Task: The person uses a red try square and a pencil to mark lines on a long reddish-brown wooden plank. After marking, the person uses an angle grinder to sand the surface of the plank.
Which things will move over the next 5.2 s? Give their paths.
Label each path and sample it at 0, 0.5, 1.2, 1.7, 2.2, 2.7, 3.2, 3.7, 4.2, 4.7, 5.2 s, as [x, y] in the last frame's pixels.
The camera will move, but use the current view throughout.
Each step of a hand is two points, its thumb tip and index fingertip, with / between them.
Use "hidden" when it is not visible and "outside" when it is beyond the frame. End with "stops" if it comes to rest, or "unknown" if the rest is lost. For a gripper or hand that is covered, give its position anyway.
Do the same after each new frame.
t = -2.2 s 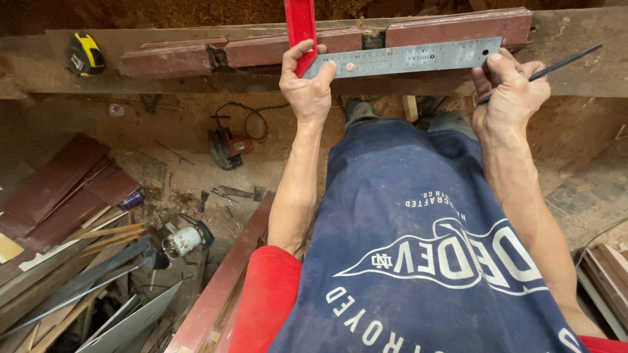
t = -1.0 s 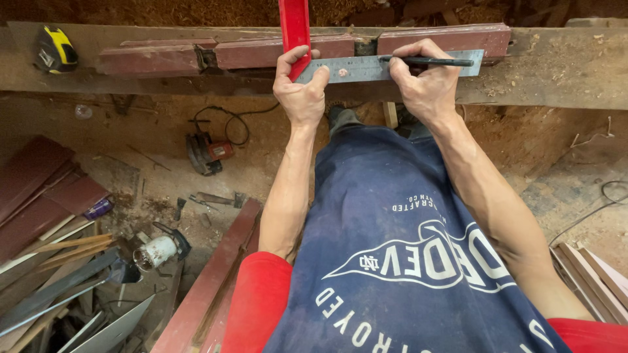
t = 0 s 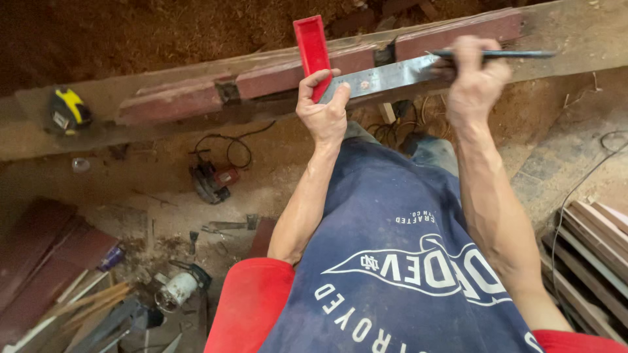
red-handled steel try square: [373, 80] [339, 103] [218, 127] [103, 96] [102, 90] [101, 89] [125, 102] [335, 83] [446, 147] [424, 183] [400, 150]
black pencil: [496, 54] [490, 66] [356, 89] [248, 64] [241, 63] [235, 52] [287, 83] [335, 111] [436, 165] [427, 192] [404, 163]
notched reddish-brown wooden plank: [334, 65] [334, 65] [334, 65] [334, 65] [334, 65] [334, 65] [334, 65] [335, 19] [464, 113] [443, 67] hidden
left hand: [344, 87]/[329, 76] [305, 113]/[290, 108] [186, 128]/[166, 126] [64, 98]/[34, 93] [62, 91]/[39, 87] [57, 89]/[38, 87] [105, 86]/[83, 75] [257, 64]/[252, 14] [328, 168]/[331, 143] [413, 94]/[409, 68] [383, 146]/[378, 144]
right hand: [467, 44]/[457, 55] [445, 74]/[457, 72] [314, 100]/[330, 98] [214, 80]/[227, 83] [218, 84]/[223, 81] [216, 81]/[216, 69] [138, 123]/[151, 107] [333, 106]/[345, 120] [427, 146]/[420, 162] [415, 183]/[414, 194] [397, 161]/[404, 169]

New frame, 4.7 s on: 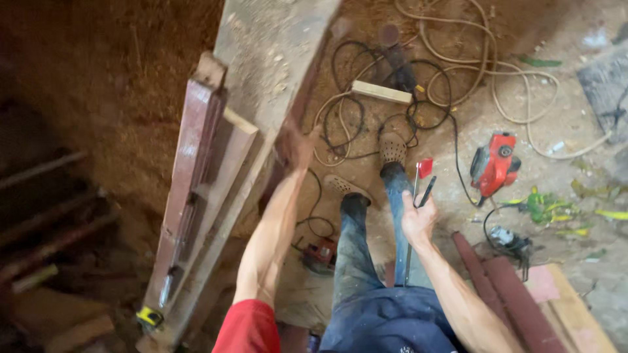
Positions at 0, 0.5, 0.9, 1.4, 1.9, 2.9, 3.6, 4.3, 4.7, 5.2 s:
red-handled steel try square: [417, 184] [344, 196] [279, 263] [216, 277] [219, 240] [260, 130] outside [216, 217] [222, 206] [223, 207]
black pencil: [428, 191] [359, 204] [294, 269] [277, 225] [256, 167] [292, 157] [348, 18] [269, 164] [299, 150] [293, 151]
notched reddish-brown wooden plank: [184, 186] [184, 186] [184, 186] [206, 180] [176, 253] [192, 229] [199, 205] [223, 199] stops
left hand: [321, 127]/[297, 111] [329, 203]/[332, 195] [263, 255]/[264, 242] [196, 308]/[193, 299] [189, 268]/[187, 264] [216, 212]/[205, 192] [277, 153]/[271, 143] [204, 223]/[200, 217] [211, 214]/[209, 209] [212, 213]/[209, 210]
right hand: [406, 192]/[415, 204] [351, 207]/[364, 209] [290, 275]/[294, 267] [242, 156]/[238, 150] [240, 177]/[253, 184] [267, 150]/[299, 163] [343, 28]/[344, 17] [260, 168]/[271, 178] [275, 161]/[289, 170] [273, 161]/[287, 169]

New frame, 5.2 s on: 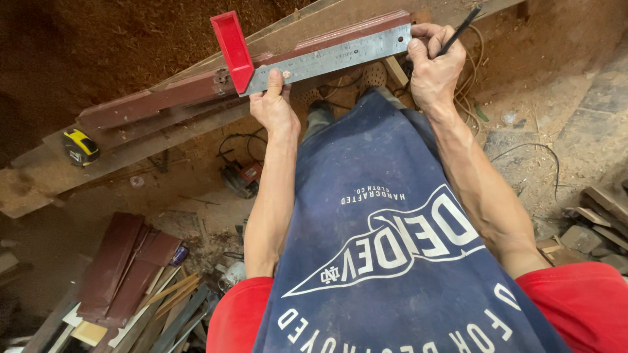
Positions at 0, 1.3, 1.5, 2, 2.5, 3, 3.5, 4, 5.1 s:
red-handled steel try square: [304, 68] [305, 73] [304, 73] [305, 72] [305, 71] [335, 28] [403, 34] outside [386, 8]
black pencil: [455, 35] [446, 25] [435, 16] [441, 13] [446, 11] [496, 22] [432, 51] [428, 38] [437, 37]
left hand: [273, 71]/[265, 68] [275, 76]/[267, 73] [276, 76]/[267, 72] [276, 76]/[268, 70] [278, 75]/[269, 70] [314, 46]/[325, 21] [397, 62]/[411, 8] [367, 77]/[389, 31] [363, 73]/[385, 40]
right hand: [413, 39]/[430, 53] [405, 36]/[401, 30] [404, 31]/[399, 28] [407, 29]/[400, 28] [409, 30]/[402, 28] [473, 22]/[456, 21] [386, 69]/[402, 73] [379, 45]/[395, 64] [400, 47]/[412, 58]

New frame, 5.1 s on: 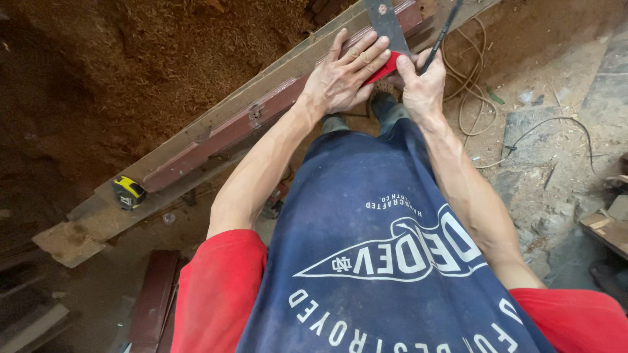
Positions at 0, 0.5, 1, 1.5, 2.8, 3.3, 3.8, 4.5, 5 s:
red-handled steel try square: [387, 22] [384, 27] [382, 28] [381, 25] [397, 10] [474, 8] [408, 42] [405, 49] [352, 89]
black pencil: [440, 39] [438, 40] [435, 42] [452, 34] [453, 28] [504, 46] [444, 73] [435, 67] [489, 42]
notched reddish-brown wooden plank: [283, 98] [283, 98] [283, 98] [283, 98] [283, 98] [264, 119] [247, 130] [284, 130] [284, 130]
left hand: [373, 82]/[390, 50] [368, 85]/[386, 51] [366, 85]/[384, 52] [365, 83]/[383, 48] [371, 84]/[365, 35] [326, 107]/[311, 79] [303, 89]/[290, 73] [359, 89]/[361, 83] [327, 112]/[328, 105]
right hand: [405, 54]/[418, 62] [400, 57]/[414, 65] [398, 58]/[412, 67] [428, 36]/[425, 46] [408, 45]/[432, 49] [451, 53]/[478, 61] [401, 87]/[426, 90] [393, 76]/[411, 85] [444, 43]/[469, 48]

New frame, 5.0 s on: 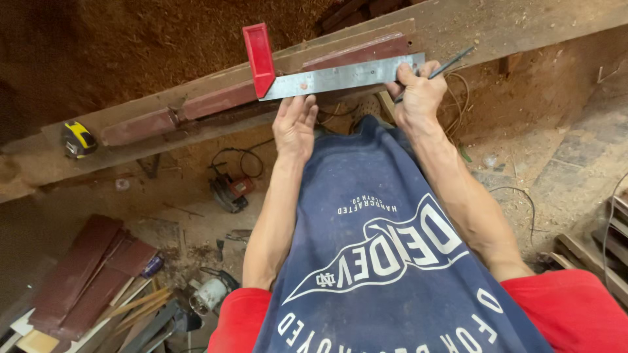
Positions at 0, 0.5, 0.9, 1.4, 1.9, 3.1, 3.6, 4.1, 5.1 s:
red-handled steel try square: [320, 81] [315, 87] [314, 89] [315, 88] [312, 91] [312, 94] [284, 72] [403, 69] [393, 25]
black pencil: [438, 72] [451, 51] [444, 55] [443, 55] [463, 41] [440, 40] [504, 23] [445, 81] [439, 57]
left hand: [293, 95]/[295, 90] [304, 91]/[294, 90] [304, 92]/[293, 88] [306, 90]/[299, 91] [305, 92]/[299, 94] [306, 94]/[298, 93] [293, 89]/[289, 79] [394, 48]/[411, 33] [369, 92]/[391, 52]
right hand: [404, 64]/[423, 73] [419, 58]/[434, 69] [415, 60]/[425, 66] [417, 65]/[423, 67] [448, 41]/[430, 52] [410, 46]/[407, 43] [492, 15]/[470, 23] [412, 102]/[432, 105] [395, 66]/[410, 75]

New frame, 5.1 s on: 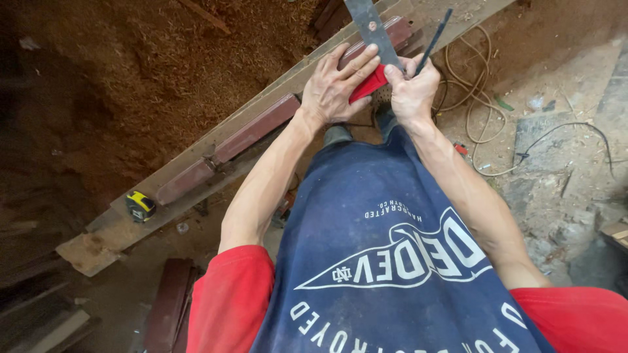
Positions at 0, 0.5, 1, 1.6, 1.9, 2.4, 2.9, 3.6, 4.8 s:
red-handled steel try square: [374, 29] [372, 32] [371, 36] [369, 34] [369, 37] [370, 35] [367, 36] [384, 29] outside
black pencil: [432, 45] [432, 47] [426, 46] [449, 30] [414, 55] [419, 77] [431, 67] [446, 34] [539, 49]
notched reddish-brown wooden plank: [275, 116] [275, 116] [275, 116] [275, 116] [275, 116] [275, 116] [275, 116] [275, 116] [270, 62]
left hand: [368, 101]/[378, 59] [368, 101]/[375, 60] [364, 99]/[374, 59] [360, 101]/[370, 62] [359, 104]/[369, 62] [361, 104]/[372, 63] [359, 105]/[368, 62] [366, 109]/[354, 64] [256, 92]/[257, 62]
right hand: [388, 68]/[405, 73] [388, 70]/[406, 74] [386, 70]/[403, 77] [425, 38]/[419, 47] [392, 50]/[392, 43] [395, 65]/[392, 61] [403, 57]/[402, 53] [408, 65]/[429, 60] [484, 41]/[506, 53]

